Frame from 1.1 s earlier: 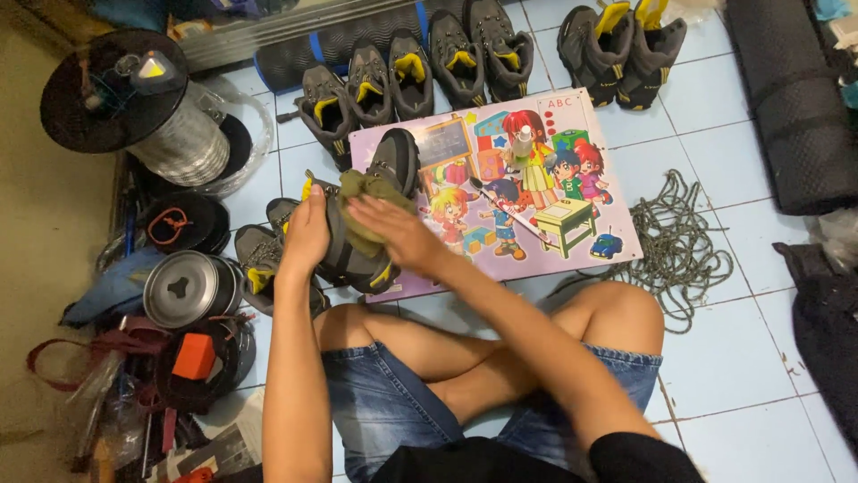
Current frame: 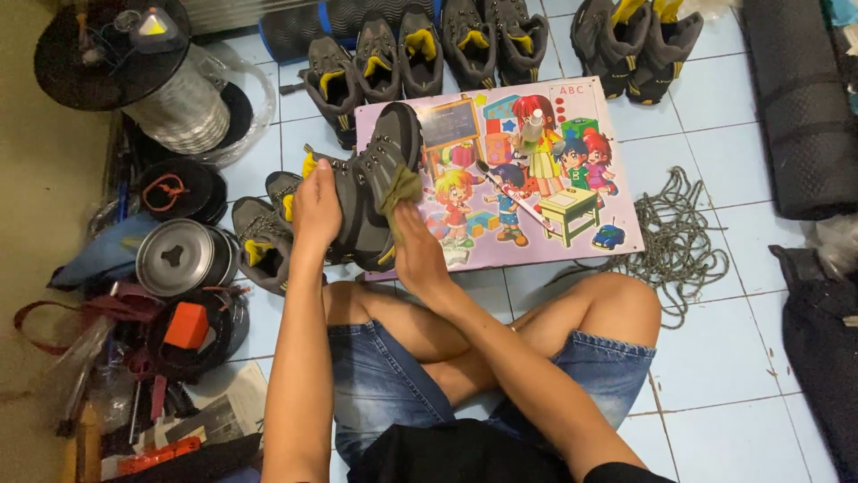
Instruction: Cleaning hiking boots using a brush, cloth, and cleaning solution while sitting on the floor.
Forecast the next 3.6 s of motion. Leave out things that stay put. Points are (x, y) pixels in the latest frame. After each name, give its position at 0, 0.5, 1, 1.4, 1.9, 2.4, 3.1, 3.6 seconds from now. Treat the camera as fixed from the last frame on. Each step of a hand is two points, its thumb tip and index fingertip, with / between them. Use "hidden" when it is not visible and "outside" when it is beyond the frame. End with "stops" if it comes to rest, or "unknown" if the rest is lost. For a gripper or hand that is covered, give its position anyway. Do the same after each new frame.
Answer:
gray hiking boot with yellow lining: (369, 195) (378, 186) (383, 168) (378, 163) (396, 192) (399, 193) (426, 192) (428, 189)
olive green cloth: (401, 201) (392, 270) (392, 191) (379, 170) (399, 164) (533, 171) (564, 219) (564, 219)
left hand: (323, 165)/(338, 183) (338, 158)/(353, 190) (360, 157)/(354, 162) (349, 163)/(351, 155) (377, 172)/(374, 191) (392, 192)/(370, 195) (436, 209)/(406, 210) (440, 209)/(411, 205)
right hand: (402, 238)/(396, 208) (399, 319)/(380, 296) (364, 236)/(361, 202) (364, 193)/(368, 153) (408, 192)/(403, 163) (560, 170)/(549, 176) (672, 250)/(658, 245) (653, 253)/(654, 249)

